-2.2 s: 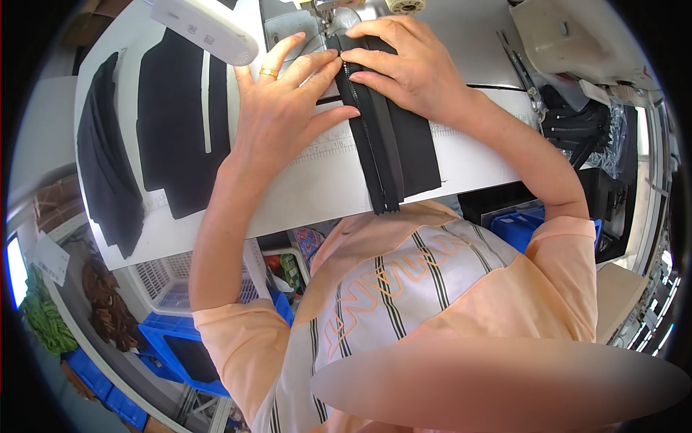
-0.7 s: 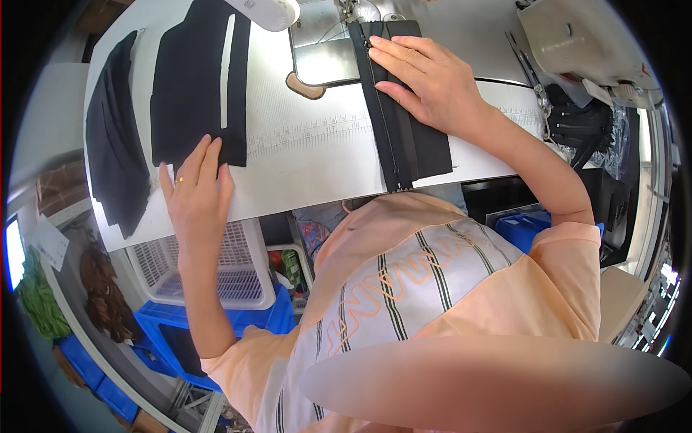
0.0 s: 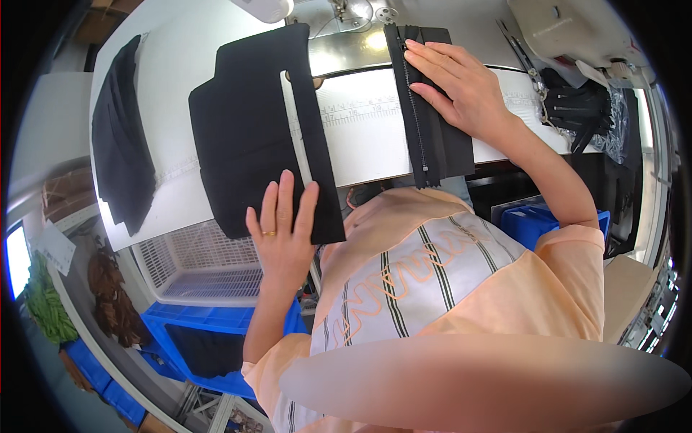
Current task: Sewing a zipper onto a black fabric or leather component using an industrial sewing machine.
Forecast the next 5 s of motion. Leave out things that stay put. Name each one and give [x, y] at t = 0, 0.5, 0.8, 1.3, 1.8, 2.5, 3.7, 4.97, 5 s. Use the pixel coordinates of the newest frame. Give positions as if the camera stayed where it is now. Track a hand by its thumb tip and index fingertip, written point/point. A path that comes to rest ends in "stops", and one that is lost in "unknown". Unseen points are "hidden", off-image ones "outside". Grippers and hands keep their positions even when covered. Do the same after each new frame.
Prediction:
black zipper with fabric backing: [430, 114] [444, 114] [444, 114] [425, 131] [425, 133] [424, 135] [425, 134] [421, 140] [421, 139]
black fabric panel with slit: [265, 135] [330, 121] [334, 111] [345, 108] [334, 113] [335, 117] [333, 117] [342, 111] [342, 111]
left hand: [310, 216]/[308, 189] [362, 193]/[367, 174] [365, 179]/[372, 155] [366, 205]/[380, 168] [363, 207]/[386, 175] [372, 206]/[383, 182] [373, 218]/[388, 178] [351, 74]/[363, 55] [350, 74]/[364, 55]
right hand: [411, 84]/[406, 54] [431, 84]/[428, 55] [430, 84]/[428, 55] [395, 86]/[388, 59] [404, 87]/[389, 57] [400, 86]/[385, 56] [399, 87]/[383, 54] [397, 88]/[385, 62] [397, 89]/[385, 61]

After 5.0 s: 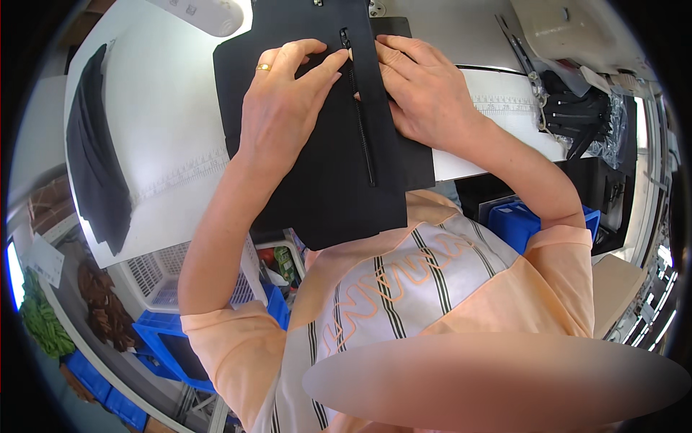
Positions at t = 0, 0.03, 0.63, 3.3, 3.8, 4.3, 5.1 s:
black zipper with fabric backing: [408, 147] [408, 147] [405, 108] [389, 76] [398, 70] [398, 70] [404, 82]
black fabric panel with slit: [319, 121] [319, 121] [318, 123] [306, 103] [314, 99] stops
left hand: [329, 76]/[343, 54] [329, 76]/[344, 54] [349, 94]/[341, 56] [331, 61]/[324, 26] [339, 58]/[329, 26] [339, 66]/[323, 31] [339, 61]/[329, 24]
right hand: [381, 90]/[369, 61] [381, 90]/[369, 60] [388, 105]/[376, 65] unknown

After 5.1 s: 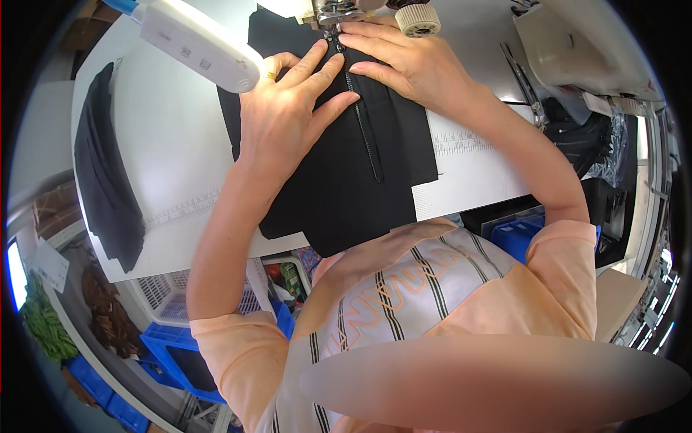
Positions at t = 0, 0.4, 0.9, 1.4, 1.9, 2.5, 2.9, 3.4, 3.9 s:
black zipper with fabric backing: [409, 116] [408, 115] [406, 113] [396, 121] [392, 117] [403, 111] [405, 108] [395, 120] [401, 125]
black fabric panel with slit: [323, 136] [323, 135] [321, 133] [314, 143] [312, 143] [320, 134] [321, 131] [313, 144] [307, 134]
right hand: [355, 66]/[345, 37] [355, 67]/[347, 44] [358, 61]/[345, 41] [350, 64]/[340, 41] [347, 60]/[345, 41] [356, 55]/[340, 35] [355, 52]/[344, 34] [337, 50]/[339, 35] [360, 62]/[345, 45]

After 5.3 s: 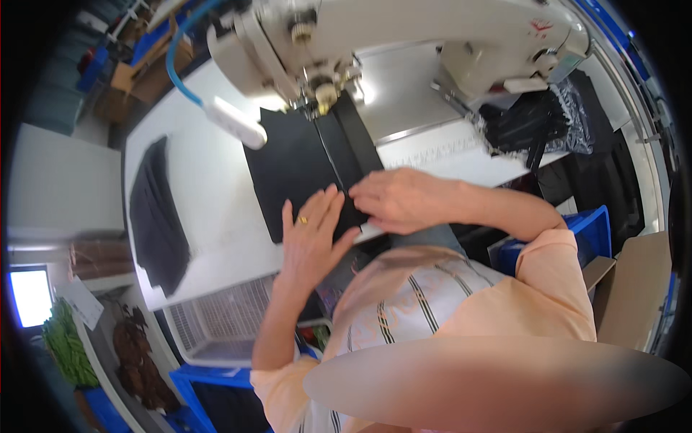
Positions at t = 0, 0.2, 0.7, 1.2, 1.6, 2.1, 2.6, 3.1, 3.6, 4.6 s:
black zipper with fabric backing: [357, 139] [357, 136] [350, 163] [352, 157] [354, 159] [363, 149] [363, 150] [364, 149] [363, 149] [360, 131]
left hand: [355, 233]/[338, 193] [356, 229]/[340, 189] [320, 196]/[323, 179] [323, 176]/[314, 170] [317, 174]/[309, 168] [328, 216]/[330, 191] [338, 228]/[343, 202] [338, 226]/[343, 202] [344, 236]/[347, 203] [329, 178]/[318, 152]
right hand: [376, 214]/[369, 203] [384, 213]/[372, 202] [377, 213]/[379, 197] [359, 196]/[347, 190] [362, 199]/[354, 194] [370, 223]/[360, 212] [369, 239]/[362, 223] [370, 241]/[362, 223] [392, 216]/[376, 203] [377, 200]/[354, 190]

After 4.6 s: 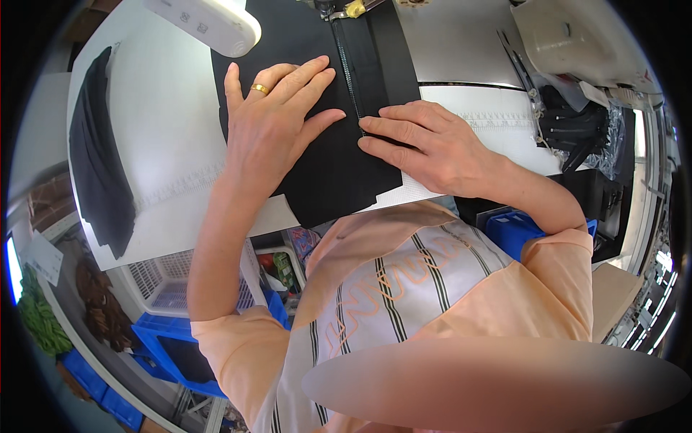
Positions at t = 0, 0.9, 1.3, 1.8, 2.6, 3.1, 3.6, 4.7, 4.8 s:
black zipper with fabric backing: [396, 58] [389, 37] [385, 26] [378, 15] hidden hidden hidden hidden hidden
black fabric panel with slit: [309, 97] [302, 72] [298, 51] [291, 28] [285, 16] [291, 29] [281, 31] [281, 14] [279, 10]
left hand: [332, 111]/[324, 72] [325, 86]/[316, 54] [322, 74]/[318, 45] [320, 62]/[314, 37] [329, 75]/[323, 41] [317, 85]/[317, 50] [320, 88]/[319, 54] [336, 78]/[323, 40] [333, 71]/[322, 34]
right hand: [397, 156]/[371, 139] [384, 122]/[363, 107] [375, 102]/[355, 83] [366, 76]/[348, 56] [356, 66]/[346, 40] [353, 70]/[355, 65] [353, 76]/[343, 59] [361, 63]/[347, 43] [360, 57]/[346, 36]

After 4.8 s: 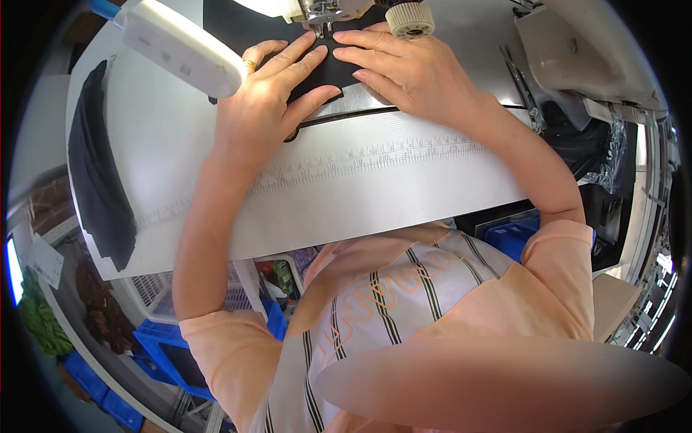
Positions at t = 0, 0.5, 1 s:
right hand: [357, 77]/[343, 55] [355, 75]/[340, 52] outside

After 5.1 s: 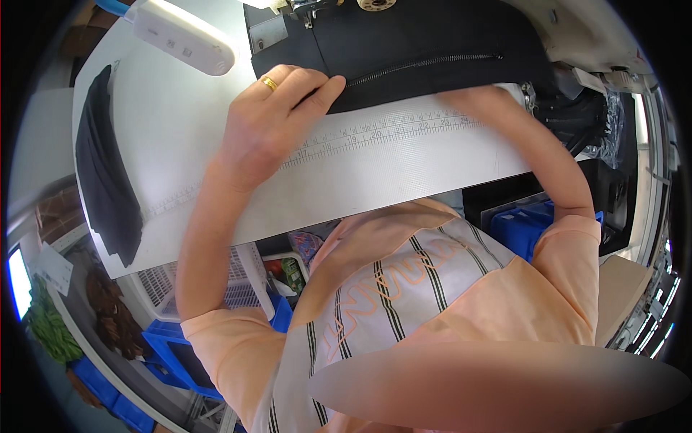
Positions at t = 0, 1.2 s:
black zipper with fabric backing: [422, 64] [416, 23]
black fabric panel with slit: [402, 45] [373, 18]
left hand: [319, 102]/[333, 83] [302, 72]/[313, 48]
right hand: [414, 75]/[406, 62] [357, 63]/[335, 43]

